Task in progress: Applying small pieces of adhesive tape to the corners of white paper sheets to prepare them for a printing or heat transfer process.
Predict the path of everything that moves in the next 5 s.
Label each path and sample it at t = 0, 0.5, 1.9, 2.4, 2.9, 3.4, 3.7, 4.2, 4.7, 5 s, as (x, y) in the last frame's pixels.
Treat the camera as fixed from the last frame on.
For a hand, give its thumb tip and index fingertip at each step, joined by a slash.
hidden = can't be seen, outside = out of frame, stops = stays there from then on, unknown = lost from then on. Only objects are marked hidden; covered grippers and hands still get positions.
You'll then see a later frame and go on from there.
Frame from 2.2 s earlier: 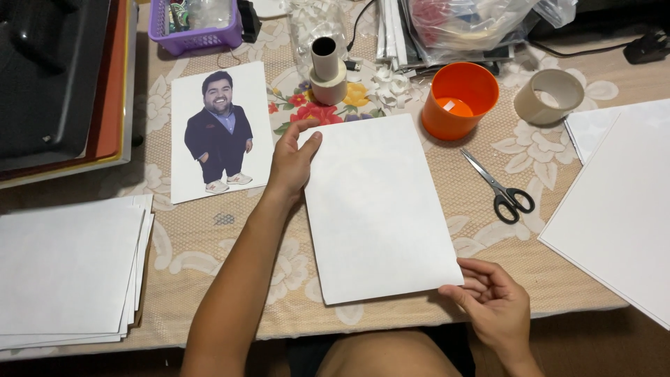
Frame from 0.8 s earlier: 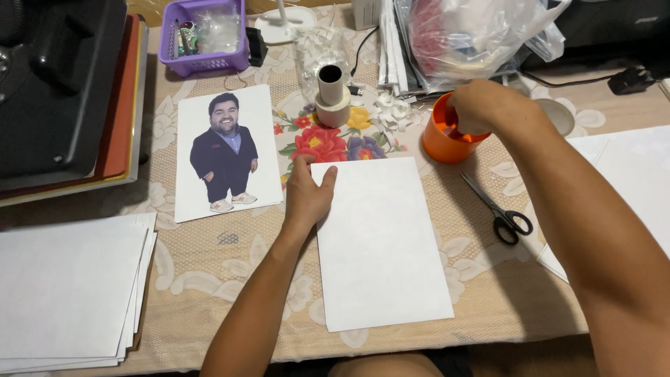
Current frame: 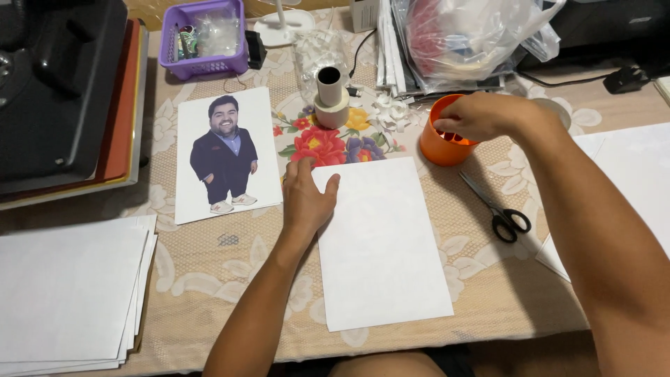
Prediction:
orange plastic cup: (450, 131) (451, 147) (482, 106) (526, 76) (571, 107) (553, 151) (549, 154) (530, 137) (497, 121) (496, 121)
small white tape strip: hidden hidden hidden hidden hidden (461, 152) (450, 157) (428, 171) (428, 171) (429, 185)
left hand: (334, 178)/(314, 161) (339, 181)/(317, 162) (340, 177)/(321, 161) (344, 176)/(327, 161) (447, 153)/(458, 118) (444, 145)/(446, 151) (448, 141)/(454, 145) (431, 163)/(433, 160) (422, 168)/(426, 156) (416, 179)/(420, 172)
right hand: (438, 126)/(443, 129) (455, 188)/(451, 182) (506, 127)/(500, 137) (547, 98)/(547, 116) (589, 143)/(591, 135) (576, 187)/(583, 185) (573, 188)/(577, 187) (549, 170)/(558, 161) (515, 142)/(512, 144) (504, 143)/(513, 139)

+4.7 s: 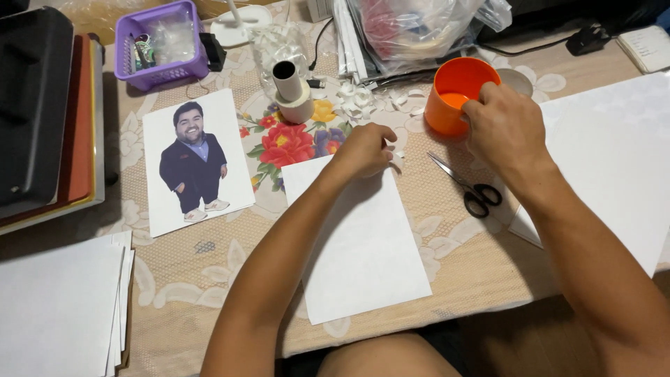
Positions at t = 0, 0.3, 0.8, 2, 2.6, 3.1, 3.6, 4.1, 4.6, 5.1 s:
small white tape strip: (398, 155) (401, 169) (359, 182) (280, 208) (278, 206) (272, 206) (275, 205) (271, 204) (272, 205) (310, 198)
pile of white paper scraps: (356, 99) (356, 99) (356, 99) (343, 110) (348, 104) (332, 90) stops
left hand: (390, 153)/(395, 140) (388, 165)/(392, 157) (355, 183)/(355, 177) (280, 213)/(280, 208) (278, 212)/(277, 207) (275, 211)/(272, 207) (274, 210)/(273, 206) (273, 208)/(270, 204) (272, 209)/(270, 204) (307, 198)/(306, 193)
right hand: (478, 116)/(475, 118) (466, 118)/(474, 113) (406, 126)/(409, 120) (331, 144)/(344, 104) (344, 140)/(369, 100) (329, 111)/(332, 83) (353, 145)/(354, 139) (331, 135)/(333, 115) (335, 115)/(333, 113) (317, 227)/(309, 188)

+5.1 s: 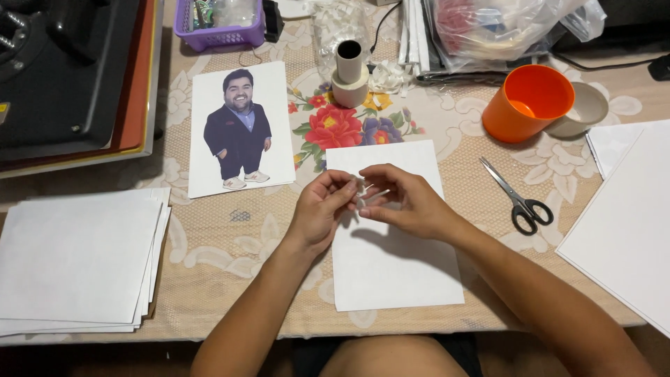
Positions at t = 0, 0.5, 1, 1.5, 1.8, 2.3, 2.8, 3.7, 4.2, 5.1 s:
small white tape strip: (358, 183) (436, 193) (517, 204) (501, 222) (487, 237) (489, 237) (491, 244) (487, 243) (517, 234) (506, 250)
small bunch of white tape pieces: (359, 202) (451, 187) (489, 181) stops
left hand: (354, 184)/(353, 178) (464, 169)/(459, 165) (478, 163)/(476, 147) (479, 236)/(482, 231) (479, 244)/(482, 241) (480, 240)/(480, 240) (485, 246)/(484, 246) (475, 248)/(479, 249) (445, 217)/(444, 218) (413, 129)/(414, 126)
right hand: (362, 214)/(359, 174) (475, 200)/(484, 178) (521, 203)/(526, 181) (497, 220)/(494, 220) (495, 226)/(490, 233) (500, 235)/(493, 238) (505, 246)/(496, 243) (497, 246)/(494, 240) (541, 223)/(517, 224) (524, 236)/(502, 245)

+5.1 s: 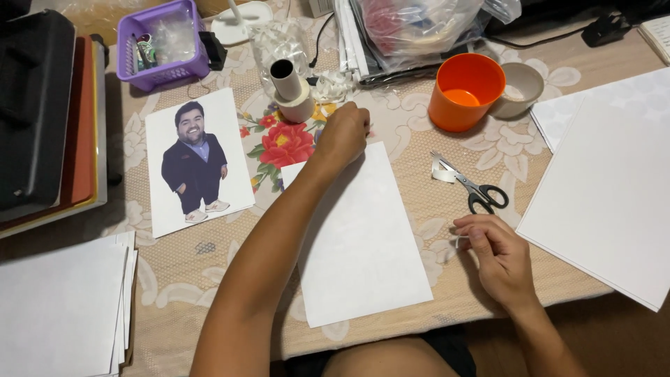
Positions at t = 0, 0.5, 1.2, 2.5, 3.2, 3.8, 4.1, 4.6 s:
white paper sheet: (357, 231) (357, 231) (357, 231) (350, 225) (343, 231) stops
small white tape strip: (460, 240) (459, 242) (410, 279) (370, 164) (295, 130) stops
left hand: (363, 132)/(364, 129) (316, 68)/(333, 40) (307, 207)/(292, 168) (296, 165)/(292, 147) (285, 163)/(284, 144) stops
right hand: (473, 223)/(456, 235) (470, 232)/(457, 236) (419, 279)/(404, 274) (376, 153)/(372, 147) (298, 117)/(297, 118) (293, 131)/(289, 132) stops

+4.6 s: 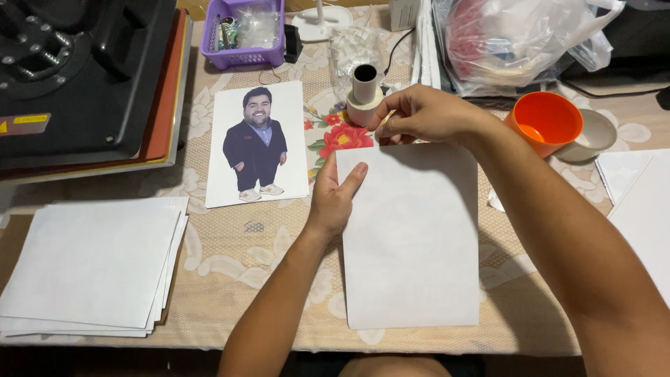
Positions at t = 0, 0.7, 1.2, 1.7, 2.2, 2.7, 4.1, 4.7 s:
small white tape strip: (376, 137) (375, 140) (375, 152) (379, 150) (376, 153) hidden hidden hidden
small white tape strip: hidden hidden hidden hidden hidden hidden (499, 192) (459, 190)
left hand: (361, 161)/(362, 147) (362, 160)/(362, 144) (364, 163)/(364, 145) (363, 162)/(363, 146) (365, 162)/(363, 142) (358, 168)/(356, 158) (361, 170)/(346, 162) (458, 200)/(463, 192)
right hand: (378, 136)/(371, 132) (380, 140)/(366, 130) (380, 160)/(362, 141) (383, 150)/(369, 132) (381, 156)/(366, 141) (459, 145)/(461, 134) (505, 188)/(518, 171) (467, 177)/(483, 172)

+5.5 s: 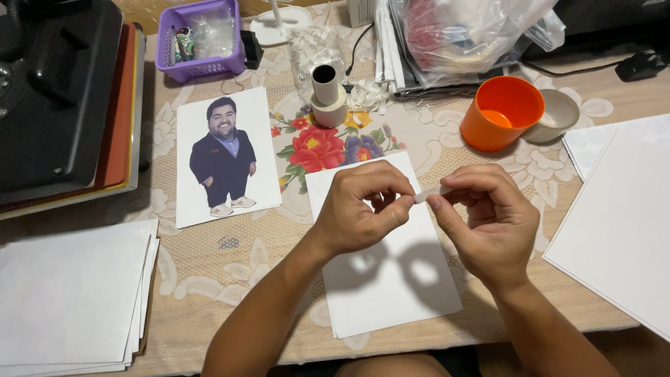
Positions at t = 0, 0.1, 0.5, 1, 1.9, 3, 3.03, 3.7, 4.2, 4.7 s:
small white tape strip: (426, 195) (425, 196) (418, 197) (414, 195) (427, 198) (440, 257) (441, 256) (437, 253) (432, 241) (428, 211)
left hand: (409, 200)/(416, 200) (410, 201)/(416, 202) (411, 198)/(419, 200) (408, 192)/(406, 201) (417, 203)/(418, 208) (369, 173)/(354, 157) (369, 176)/(354, 158) (375, 199)/(372, 157) (374, 202)/(360, 171) (378, 205)/(371, 164)
right hand: (434, 196)/(449, 182) (432, 199)/(447, 183) (424, 200)/(430, 190) (418, 202)/(424, 186) (441, 195)/(438, 188) (454, 254)/(447, 247) (454, 255)/(446, 247) (450, 252)/(440, 242) (444, 239)/(435, 231) (434, 213)/(431, 202)

